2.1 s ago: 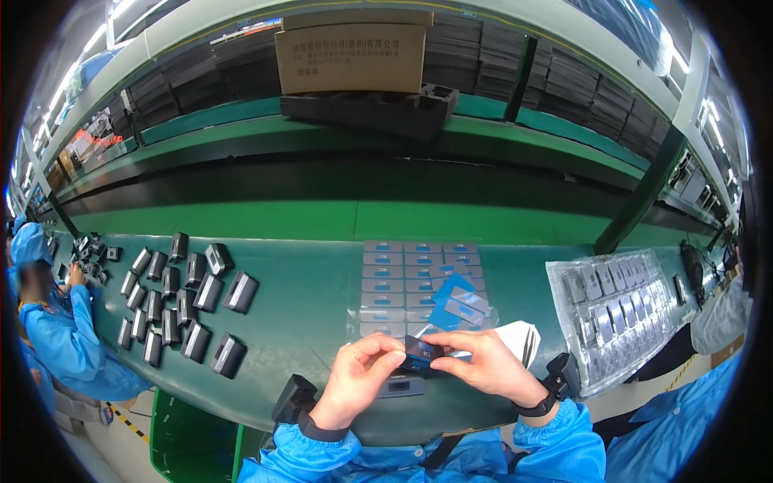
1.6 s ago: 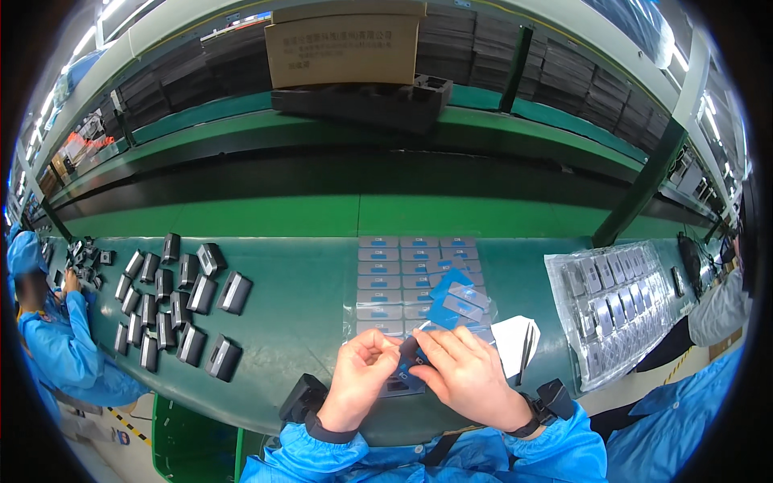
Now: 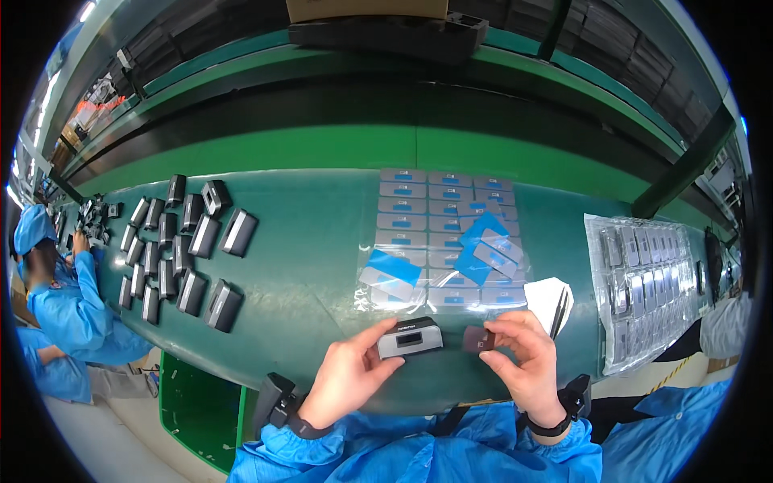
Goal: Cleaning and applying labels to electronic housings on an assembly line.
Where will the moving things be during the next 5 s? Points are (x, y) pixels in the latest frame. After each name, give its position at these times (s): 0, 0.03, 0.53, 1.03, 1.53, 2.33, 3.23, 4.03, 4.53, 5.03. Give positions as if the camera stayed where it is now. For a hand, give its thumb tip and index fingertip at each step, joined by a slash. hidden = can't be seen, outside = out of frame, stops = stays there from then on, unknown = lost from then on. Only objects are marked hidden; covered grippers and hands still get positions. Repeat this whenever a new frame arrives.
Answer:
black and gray electronic housing: (409, 338) (408, 339) (407, 345) (408, 343) (407, 346) (419, 353) (412, 356) (424, 342) (419, 350) (418, 348)
gray faceplate label: (478, 339) (476, 339) (436, 330) (410, 349) (409, 352) (418, 362) (410, 363) (424, 351) (420, 358) (418, 355)
left hand: (394, 363)/(391, 319) (394, 363)/(391, 320) (396, 364)/(396, 324) (397, 366)/(398, 325) (396, 369)/(400, 326) (386, 360)/(402, 338) (384, 352)/(399, 345) (408, 370)/(409, 336) (394, 357)/(405, 340) (395, 357)/(403, 337)
right hand: (480, 358)/(486, 325) (480, 357)/(486, 323) (457, 350)/(458, 319) (439, 368)/(434, 343) (436, 367)/(428, 344) (446, 358)/(440, 357) (437, 358)/(431, 370) (415, 362)/(434, 340) (445, 345)/(432, 345) (442, 363)/(432, 344)

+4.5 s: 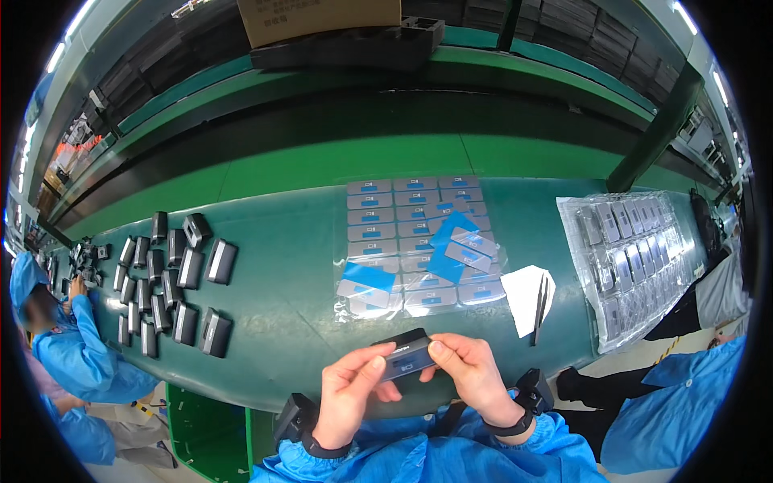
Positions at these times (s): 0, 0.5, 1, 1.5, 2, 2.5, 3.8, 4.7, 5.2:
black and gray electronic housing: (405, 354) (404, 352) (412, 358) (437, 379) (460, 363) (684, 247) hidden hidden hidden
black and gray electronic housing: (216, 332) (216, 332) (216, 332) (216, 332) (216, 332) (216, 332) (216, 332) (367, 344) (365, 341)
gray faceplate label: (407, 361) (406, 358) (412, 364) (431, 391) (455, 373) (682, 247) hidden hidden hidden
black tweezers: (540, 308) (540, 308) (540, 308) (540, 308) (540, 308) (540, 308) (540, 308) (546, 295) (546, 292)
left hand: (381, 363)/(391, 346) (382, 362)/(389, 343) (393, 378)/(397, 347) (410, 398)/(418, 364) (440, 379)/(444, 345) (424, 360)/(425, 311) (244, 316)/(264, 266) (350, 373)/(353, 325) (347, 370)/(348, 325)
right hand: (430, 346)/(418, 348) (430, 364)/(419, 346) (439, 350)/(425, 347) (453, 387)/(451, 348) (467, 384)/(478, 347) (674, 263)/(685, 251) (602, 314)/(601, 299) (545, 309)/(548, 285) (545, 313)/(542, 293)

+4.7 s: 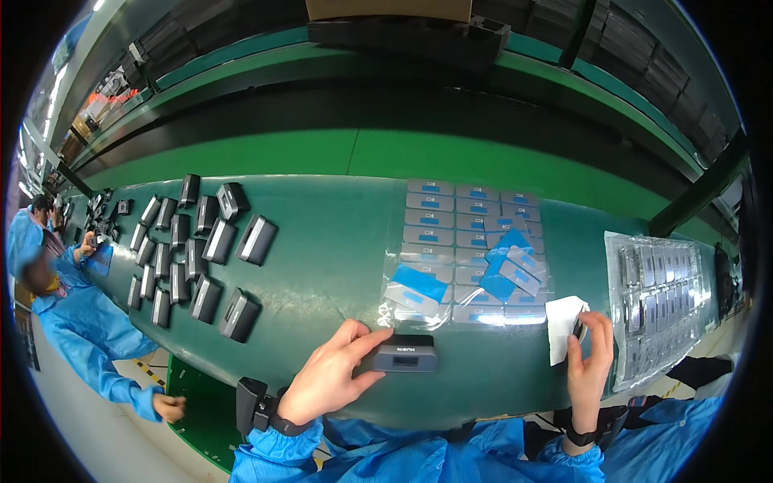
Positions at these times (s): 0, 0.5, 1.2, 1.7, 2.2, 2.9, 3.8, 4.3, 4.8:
gray faceplate label: (412, 299) (412, 299) (412, 299) (412, 299) (404, 301) (476, 386) (414, 472) (413, 481) outside
blue backing film: (419, 284) (419, 284) (419, 284) (411, 283) (408, 283) (470, 356) (425, 444) (421, 450) (401, 462)
left hand: (379, 378)/(392, 330) (377, 375)/(387, 330) (375, 374)/(384, 331) (374, 375)/(385, 330) (373, 375)/(384, 331) (404, 402)/(404, 359) (410, 450)/(405, 458) (410, 467)/(417, 463) (404, 467)/(395, 470)
right hand: (576, 341)/(584, 319) (574, 345)/(576, 325) (538, 343)/(541, 320) (425, 305)/(432, 277) (412, 308)/(425, 282) (487, 379)/(491, 367) (444, 450)/(437, 443) (445, 455)/(424, 451) (422, 474)/(419, 471)

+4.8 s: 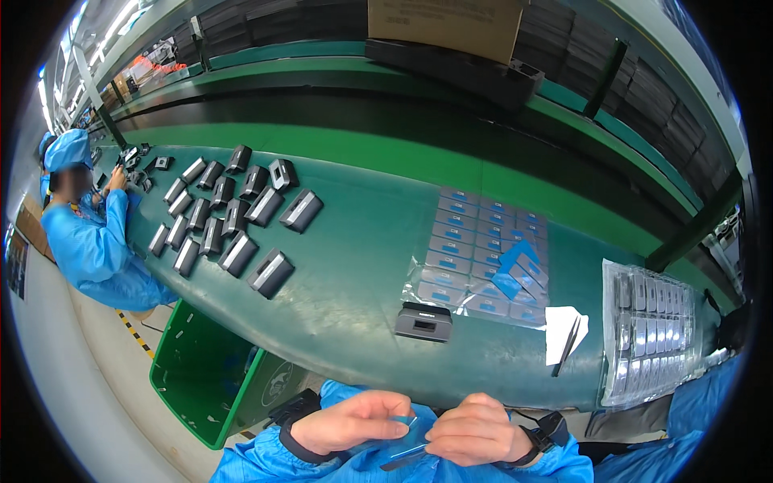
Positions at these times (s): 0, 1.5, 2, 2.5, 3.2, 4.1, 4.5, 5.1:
black and gray electronic housing: (424, 322) (425, 323) (428, 341) (428, 343) (429, 340) (439, 346) (441, 347) (446, 349)
gray faceplate label: (407, 458) (491, 368) (430, 347) (430, 353) (427, 350) (433, 354) (435, 355) (442, 357)
left hand: (407, 435)/(398, 437) (399, 350)/(405, 306) (405, 371)/(407, 330) (405, 373)/(415, 332) (400, 354)/(409, 334) (408, 358)/(414, 339) (414, 359)/(421, 338) (435, 370)/(432, 338)
right hand: (423, 446)/(423, 438) (486, 382)/(500, 355) (449, 372)/(461, 347) (446, 378)/(454, 350) (446, 368)/(457, 340) (459, 357)/(441, 354) (466, 353)/(445, 352) (445, 369)/(446, 365)

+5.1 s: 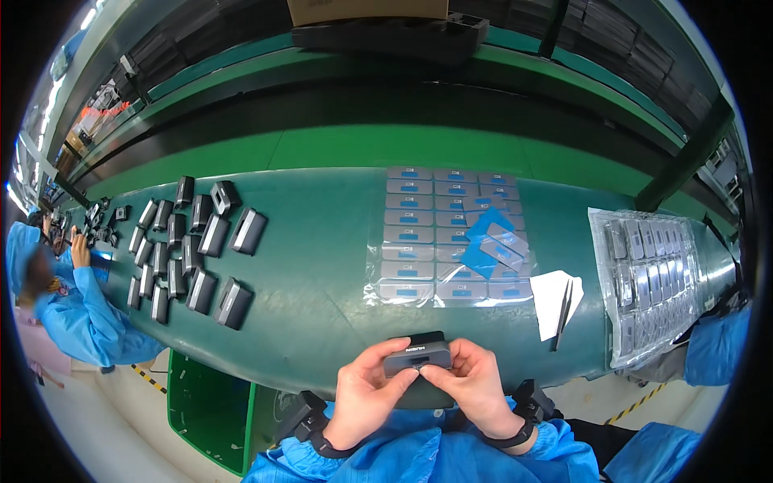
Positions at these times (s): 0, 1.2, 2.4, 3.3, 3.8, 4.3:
black and gray electronic housing: (418, 353) (427, 363) (518, 360) (483, 352) (644, 303) (708, 263)
gray faceplate label: (418, 359) (426, 369) (518, 364) hidden hidden (706, 263)
left hand: (415, 372)/(405, 338) (403, 370)/(412, 349) (500, 361)/(507, 344) (474, 369)/(474, 344) (477, 379)/(495, 357) (462, 351)/(472, 312)
right hand: (426, 368)/(428, 363) (453, 368)/(438, 365) (545, 360)/(522, 367) (501, 370)/(499, 366) (529, 385)/(536, 362) (710, 277)/(715, 272)

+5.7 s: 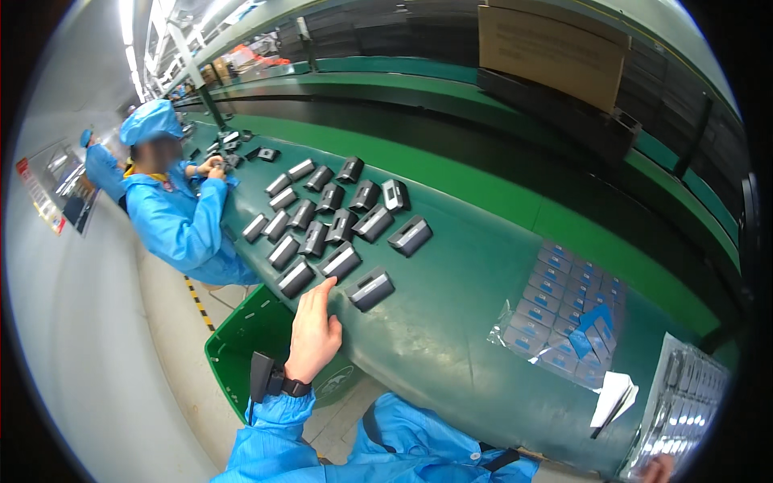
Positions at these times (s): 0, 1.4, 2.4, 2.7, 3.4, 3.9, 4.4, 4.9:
black and gray electronic housing: (371, 289) (525, 401) (529, 404) (506, 391) (543, 418) (522, 410) (541, 422) (525, 418)
black tweezers: (614, 409) (622, 443) outside (636, 472) outside (654, 454) (627, 481) (559, 463)
white cleaning cloth: (614, 397) (614, 397) (614, 397) (614, 397) (614, 397) (614, 397) (616, 441) (541, 441)
left hand: (329, 320)/(333, 280) (526, 418)/(547, 381) (531, 421)/(554, 385) (518, 417)/(538, 380) (550, 437)/(577, 401) (529, 434)/(558, 398) (549, 437)/(575, 401) (534, 438)/(558, 403)
right hand: (654, 463)/(662, 452) (616, 464)/(620, 449) (633, 482)/(638, 479) (640, 468)/(643, 469) (633, 479)/(640, 479) (659, 450)/(661, 450) (625, 476)/(636, 475) (564, 457)/(580, 460)

